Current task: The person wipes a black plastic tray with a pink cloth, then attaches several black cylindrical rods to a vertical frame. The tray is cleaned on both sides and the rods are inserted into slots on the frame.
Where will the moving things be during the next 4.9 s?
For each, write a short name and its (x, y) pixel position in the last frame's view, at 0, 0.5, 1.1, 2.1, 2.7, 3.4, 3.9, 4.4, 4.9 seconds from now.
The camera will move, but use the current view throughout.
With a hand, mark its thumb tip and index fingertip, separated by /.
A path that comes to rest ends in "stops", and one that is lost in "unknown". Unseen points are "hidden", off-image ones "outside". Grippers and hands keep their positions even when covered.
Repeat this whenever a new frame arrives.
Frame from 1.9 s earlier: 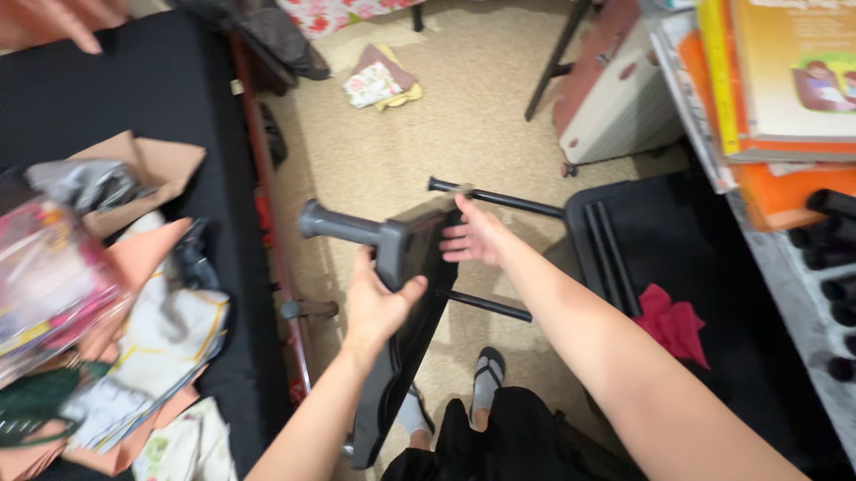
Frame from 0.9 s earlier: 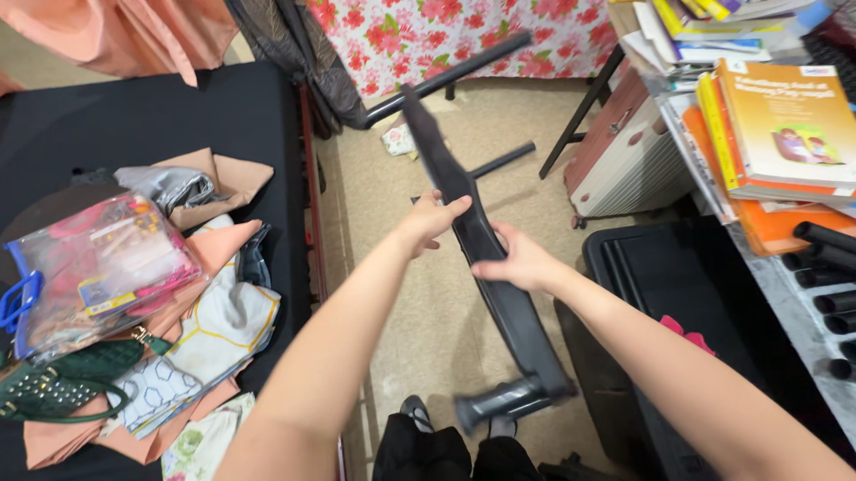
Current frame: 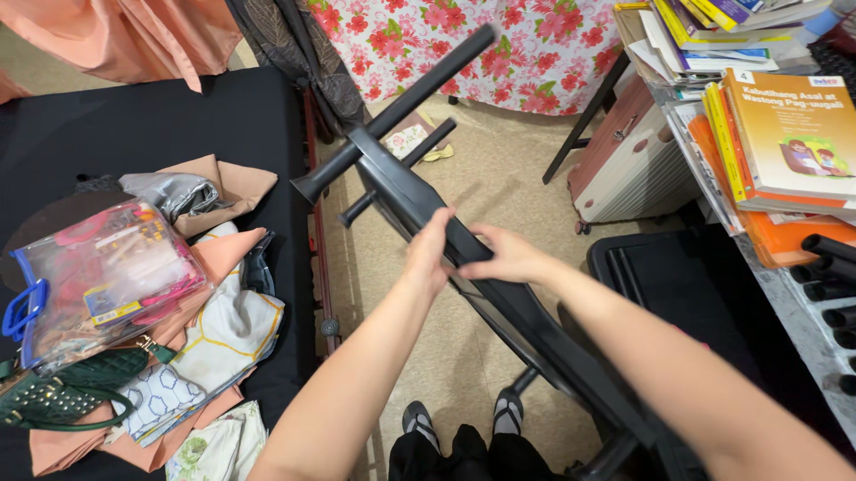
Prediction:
black plastic tray with short feet: (492, 294) (461, 279) (455, 290) (419, 333) (421, 329) (407, 314) (416, 315) stops
black cylindrical rod: (431, 80) (494, 41) (516, 83) (523, 258) (523, 264) (505, 239) (502, 253) (512, 243) (520, 239)
black cylindrical rod: (427, 144) (463, 99) (475, 116) (508, 201) (521, 196) (479, 165) (498, 168) (491, 170) (497, 165)
left hand: (449, 211)/(452, 220) (434, 173)/(413, 197) (432, 139)/(411, 146) (417, 234)/(411, 257) (399, 236)/(395, 268) (382, 234)/(383, 265) (382, 242)/(386, 264) (387, 234)/(388, 259) (390, 232)/(390, 257)
right hand: (464, 275)/(467, 233) (432, 241)/(452, 225) (443, 294)/(467, 272) (492, 270)/(507, 249) (497, 291)/(511, 258) (487, 267)/(495, 228) (471, 285)/(492, 262) (480, 268)/(486, 245) (459, 256)/(467, 232)

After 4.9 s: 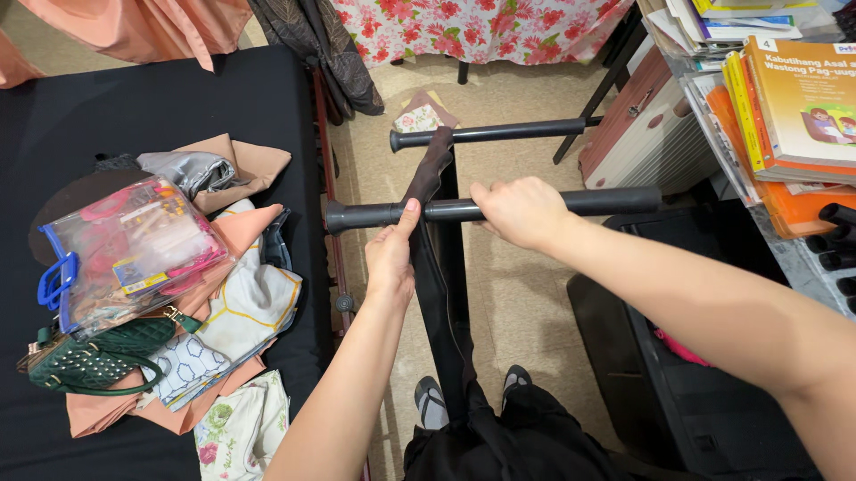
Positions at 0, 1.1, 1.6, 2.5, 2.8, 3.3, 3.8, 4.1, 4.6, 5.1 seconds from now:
black plastic tray with short feet: (443, 278) (461, 279) (480, 278) (495, 269) (540, 257) (552, 248) (539, 219) (545, 205) (542, 210) (521, 248)
black cylindrical rod: (542, 206) (572, 217) (591, 234) (623, 222) (702, 204) (701, 231) (652, 259) (654, 262) (661, 279) (661, 279)
black cylindrical rod: (519, 131) (557, 128) (598, 132) (598, 132) (670, 126) (645, 152) (604, 146) (608, 133) (607, 132) (610, 162)
left hand: (412, 201)/(411, 227) (427, 205)/(425, 218) (433, 208)/(433, 218) (471, 197)/(459, 212) (509, 185)/(493, 199) (538, 197)/(527, 209) (515, 194)/(508, 204) (508, 188)/(505, 199) (508, 197)/(505, 208) (515, 258)/(493, 267)
right hand: (480, 224)/(488, 200) (510, 246)/(509, 204) (516, 266)/(516, 214) (562, 245)/(573, 216) (647, 220)/(649, 224) (679, 240)/(675, 224) (646, 275)/(655, 258) (644, 278)/(658, 260) (574, 212)/(571, 217) (509, 210)/(506, 213)

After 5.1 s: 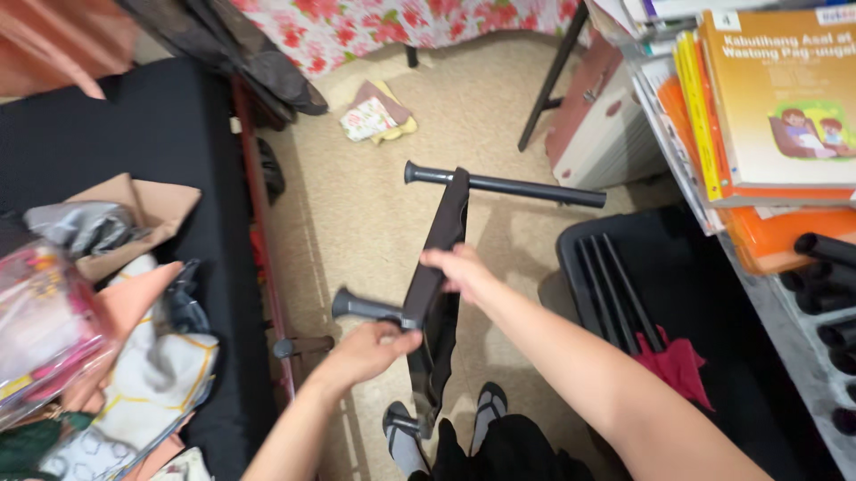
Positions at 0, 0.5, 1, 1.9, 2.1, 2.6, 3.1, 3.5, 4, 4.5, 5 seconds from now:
black plastic tray with short feet: (437, 305) (353, 330) (316, 404) (286, 464) (277, 474) outside outside outside outside outside outside
black cylindrical rod: (536, 191) (377, 137) (396, 252) (408, 314) (391, 317) (363, 348) (354, 334) (324, 355) (350, 343) (339, 322) (327, 334)
left hand: (418, 330)/(402, 333) (336, 227)/(285, 222) (330, 305)/(308, 279) (284, 343)/(283, 341) (271, 353)/(268, 348) (245, 391)/(243, 385) (231, 400)/(235, 397) (236, 397)/(237, 386) (239, 400)/(239, 390) (225, 396)/(225, 394) (228, 396)/(228, 392)
right hand: (423, 256)/(426, 255) (346, 376)/(359, 336) (360, 284)/(331, 239) (359, 319)/(352, 304) (341, 333)/(338, 317) (321, 385)/(332, 358) (322, 363)/(321, 349) (293, 380)/(278, 348) (318, 380)/(329, 359) (285, 347)/(286, 337) (252, 360)/(243, 345)

